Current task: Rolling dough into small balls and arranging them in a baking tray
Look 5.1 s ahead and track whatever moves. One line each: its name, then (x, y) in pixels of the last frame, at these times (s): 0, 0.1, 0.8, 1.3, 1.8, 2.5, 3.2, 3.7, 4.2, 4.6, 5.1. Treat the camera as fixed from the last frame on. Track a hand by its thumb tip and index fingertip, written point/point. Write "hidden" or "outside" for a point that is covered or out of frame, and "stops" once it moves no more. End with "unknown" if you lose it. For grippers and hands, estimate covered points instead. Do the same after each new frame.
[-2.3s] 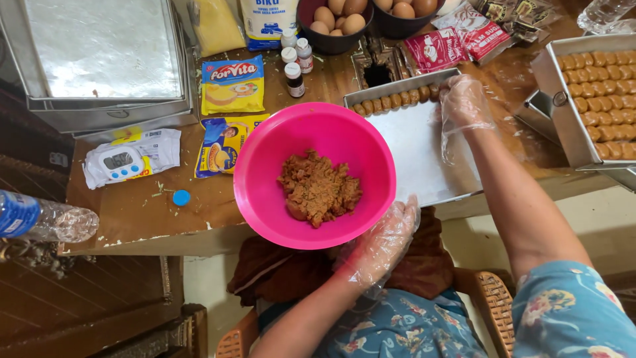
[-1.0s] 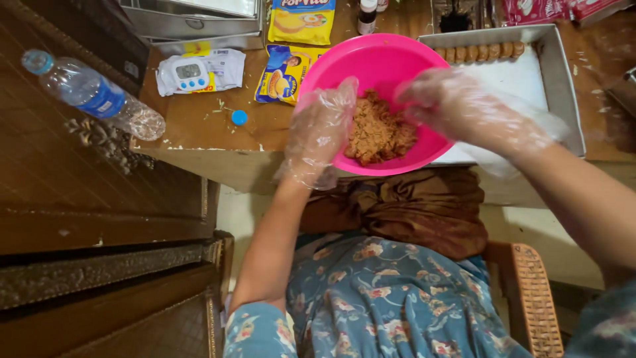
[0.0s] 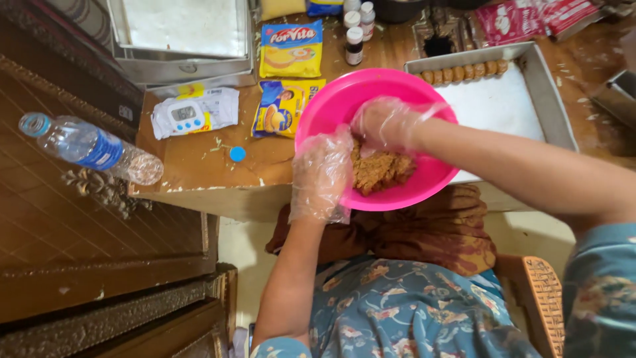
small brown dough ball: hidden hidden hidden hidden hidden (360, 129) hidden hidden hidden (364, 115) (349, 108)
left hand: (346, 150)/(344, 136) (345, 151)/(345, 137) (358, 123)/(352, 167) (359, 120)/(353, 163) (357, 127)/(347, 163) (345, 142)/(342, 138) (347, 145)/(347, 135) (356, 148)/(347, 149) (355, 148)/(346, 144) (360, 146)/(351, 147) (353, 123)/(342, 91)
right hand: (367, 158)/(366, 139) (366, 157)/(367, 143) (372, 153)/(364, 140) (378, 160)/(368, 142) (366, 139)/(365, 132) (367, 145)/(358, 142) (343, 100)/(359, 123) (349, 114)/(362, 125) (346, 117)/(349, 120) (353, 116)/(346, 120) (357, 110)/(333, 99)

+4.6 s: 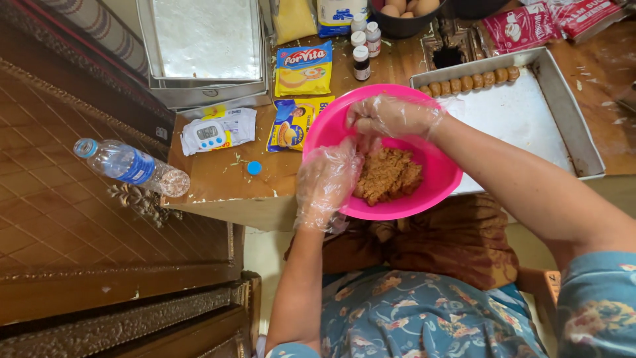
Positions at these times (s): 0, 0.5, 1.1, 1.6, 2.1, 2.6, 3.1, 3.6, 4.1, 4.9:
small brown dough ball: (366, 129) (349, 123) (375, 132) (377, 128) (397, 120) hidden hidden hidden hidden hidden
left hand: (359, 159)/(352, 159) (351, 137)/(342, 108) (386, 143)/(377, 131) (368, 136)/(366, 142) (369, 145)/(361, 147) (360, 144)/(344, 151) (351, 138)/(340, 133) (353, 140)/(342, 133) (353, 139)/(342, 133) (354, 135)/(343, 130)
right hand: (354, 130)/(348, 134) (357, 125)/(335, 115) (382, 130)/(363, 127) (378, 140)/(366, 121) (388, 132)/(380, 123) (379, 134)/(379, 132) (386, 132)/(378, 125) (380, 120)/(400, 145) (389, 125)/(381, 117) (399, 114)/(385, 107)

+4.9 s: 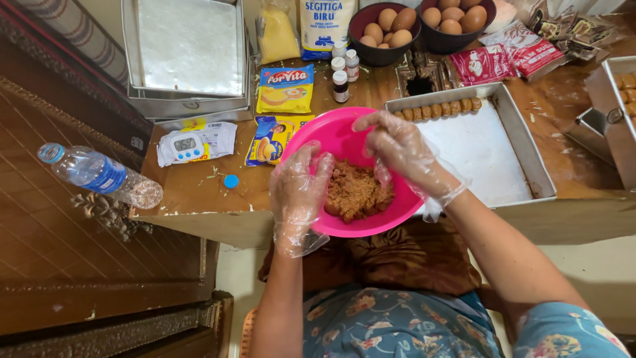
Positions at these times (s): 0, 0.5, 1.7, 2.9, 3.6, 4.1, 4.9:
small brown dough ball: hidden hidden hidden hidden hidden (357, 171) (369, 175)
left hand: (331, 153)/(320, 148) (330, 151)/(322, 148) (287, 122)/(355, 108) (271, 153)/(346, 135) (265, 146)/(340, 137) (266, 142)/(346, 118) (353, 154)/(372, 154)
right hand: (373, 135)/(360, 128) (390, 99)/(379, 139) (328, 211)/(314, 128) (341, 245)/(325, 167) (350, 263)/(328, 189) (348, 188)/(336, 146) (362, 188)/(363, 164)

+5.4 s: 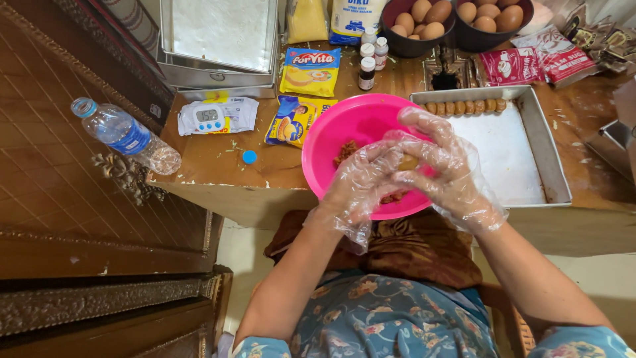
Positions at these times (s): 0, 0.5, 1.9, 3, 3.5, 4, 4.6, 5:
small brown dough ball: (407, 162) (409, 164) (400, 159) (402, 157) (406, 157) (407, 158) (406, 150) (401, 151)
left hand: (399, 154)/(402, 142) (419, 168)/(410, 146) (411, 162)/(406, 148) (417, 166)/(408, 153) (389, 136)/(398, 141) (396, 146)/(393, 145) (399, 145)/(390, 144) (396, 143)/(386, 144)
right hand: (392, 179)/(394, 149) (392, 176)/(389, 158) (396, 178)/(397, 146) (394, 168)/(403, 150) (401, 168)/(407, 146) (400, 169)/(405, 146) (406, 182)/(415, 139) (401, 191)/(409, 146)

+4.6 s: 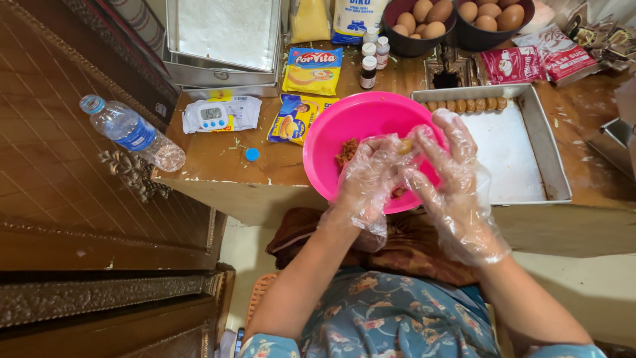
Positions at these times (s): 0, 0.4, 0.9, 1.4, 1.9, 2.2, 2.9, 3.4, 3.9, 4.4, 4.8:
small brown dough ball: (404, 146) (400, 147) (400, 152) (400, 158) (404, 161) (450, 135) (520, 95) (514, 98) stops
left hand: (398, 141)/(389, 140) (395, 139)/(386, 141) (397, 145)/(387, 143) (374, 131)/(401, 138) (396, 150)/(396, 145) (408, 158)/(400, 142) (502, 244)/(508, 219) (441, 210)/(459, 193) (440, 210)/(459, 191) (442, 209)/(463, 190) (445, 207)/(462, 189)
right hand: (404, 177)/(414, 134) (399, 186)/(407, 141) (402, 178)/(404, 139) (388, 168)/(394, 145) (392, 170)/(397, 151) (390, 172)/(397, 147) (518, 98)/(515, 98) (519, 105)/(501, 111) (538, 92)/(522, 92) (515, 85)/(538, 68) (517, 90)/(529, 84)

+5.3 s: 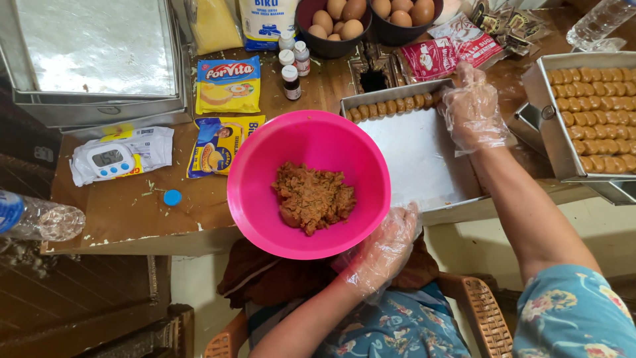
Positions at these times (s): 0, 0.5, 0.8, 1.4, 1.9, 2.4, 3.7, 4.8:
pink plastic mixing bowl: (308, 184) (308, 184) (308, 184) (308, 184) (308, 184) (308, 184) (308, 184) (318, 176)
mound of crumbly brown dough: (313, 198) (313, 198) (313, 198) (313, 198) (313, 198) (313, 198) (313, 198) (293, 212)
small brown dough ball: (437, 97) (437, 99) (437, 99) (438, 100) (438, 99) (440, 100) hidden (425, 110)
left hand: (392, 227)/(410, 203) (403, 233)/(405, 217) (406, 233)/(406, 222) (414, 225)/(405, 227) (416, 221)/(405, 228) (412, 224)/(408, 228) (436, 253)/(439, 235) (239, 172)/(234, 137)
right hand: (445, 103)/(448, 98) (441, 119)/(438, 95) (442, 118)/(434, 97) (443, 115)/(438, 97) (429, 128)/(420, 101) (422, 131)/(420, 97) (395, 103)/(409, 72) (243, 179)/(277, 168)

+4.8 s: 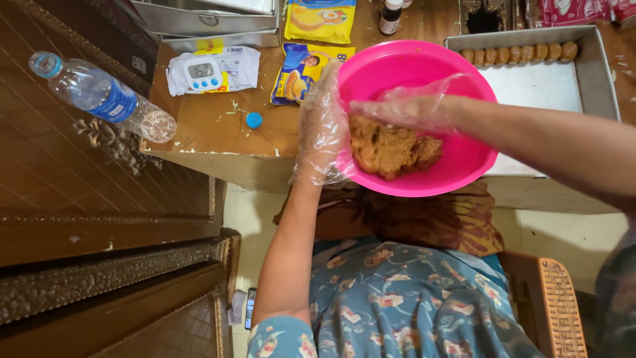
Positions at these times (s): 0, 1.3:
mound of crumbly brown dough: (392, 145) (408, 155)
right hand: (348, 101)/(370, 102) (431, 178)/(420, 124)

